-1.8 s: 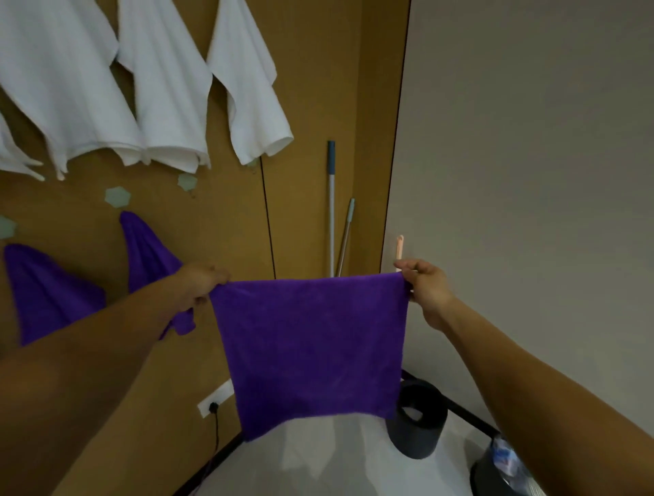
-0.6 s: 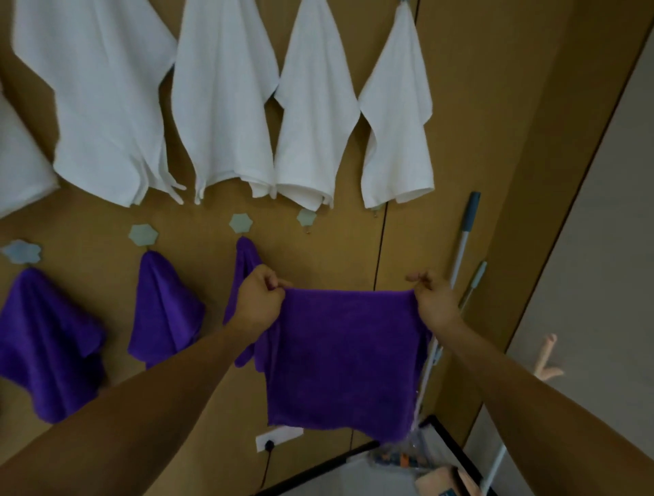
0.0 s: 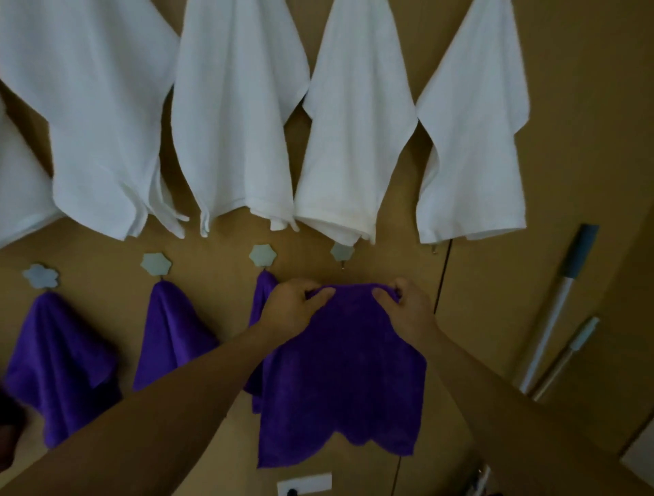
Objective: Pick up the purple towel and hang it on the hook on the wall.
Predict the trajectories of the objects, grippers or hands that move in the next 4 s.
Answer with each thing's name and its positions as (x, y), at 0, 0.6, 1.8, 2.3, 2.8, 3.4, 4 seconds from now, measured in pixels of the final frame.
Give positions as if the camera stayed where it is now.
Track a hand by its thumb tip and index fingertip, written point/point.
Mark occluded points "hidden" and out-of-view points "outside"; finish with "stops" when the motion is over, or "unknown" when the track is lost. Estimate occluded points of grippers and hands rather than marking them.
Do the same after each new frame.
purple towel: (344, 370) (332, 346) (341, 348) (341, 330) stops
left hand: (331, 289)/(326, 307) (324, 279)/(312, 282) (334, 328)/(333, 308) (327, 388)/(317, 373) outside unknown
right hand: (376, 289)/(388, 303) (356, 274)/(371, 277) (350, 316)/(347, 295) (363, 387)/(378, 359) outside unknown

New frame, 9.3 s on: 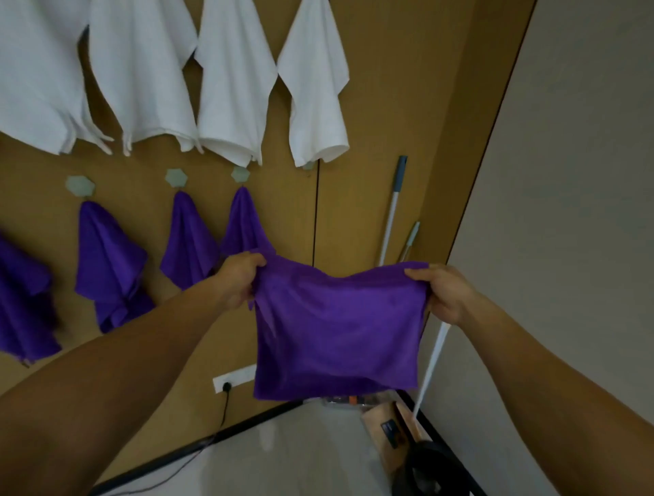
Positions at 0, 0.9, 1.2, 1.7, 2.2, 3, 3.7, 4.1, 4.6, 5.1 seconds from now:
purple towel: (337, 329) (345, 304) (337, 317) (337, 313) (357, 292) (340, 277) (314, 209) (315, 221) (319, 219) (315, 224)
left hand: (264, 263)/(273, 260) (252, 257)/(260, 246) (261, 259)/(264, 261) (243, 267)/(251, 261) (281, 251)/(273, 254) (325, 224)/(318, 232) (292, 166)/(290, 173) (300, 198)/(300, 202) (315, 194)/(304, 177) (304, 222)/(301, 215)
right hand: (403, 272)/(394, 268) (415, 252)/(422, 227) (406, 237)/(403, 244) (399, 252)/(403, 240) (408, 239)/(415, 240) (349, 215)/(347, 222) (324, 164)/(325, 170) (314, 184)/(322, 190) (312, 191)/(311, 178) (312, 211)/(310, 202)

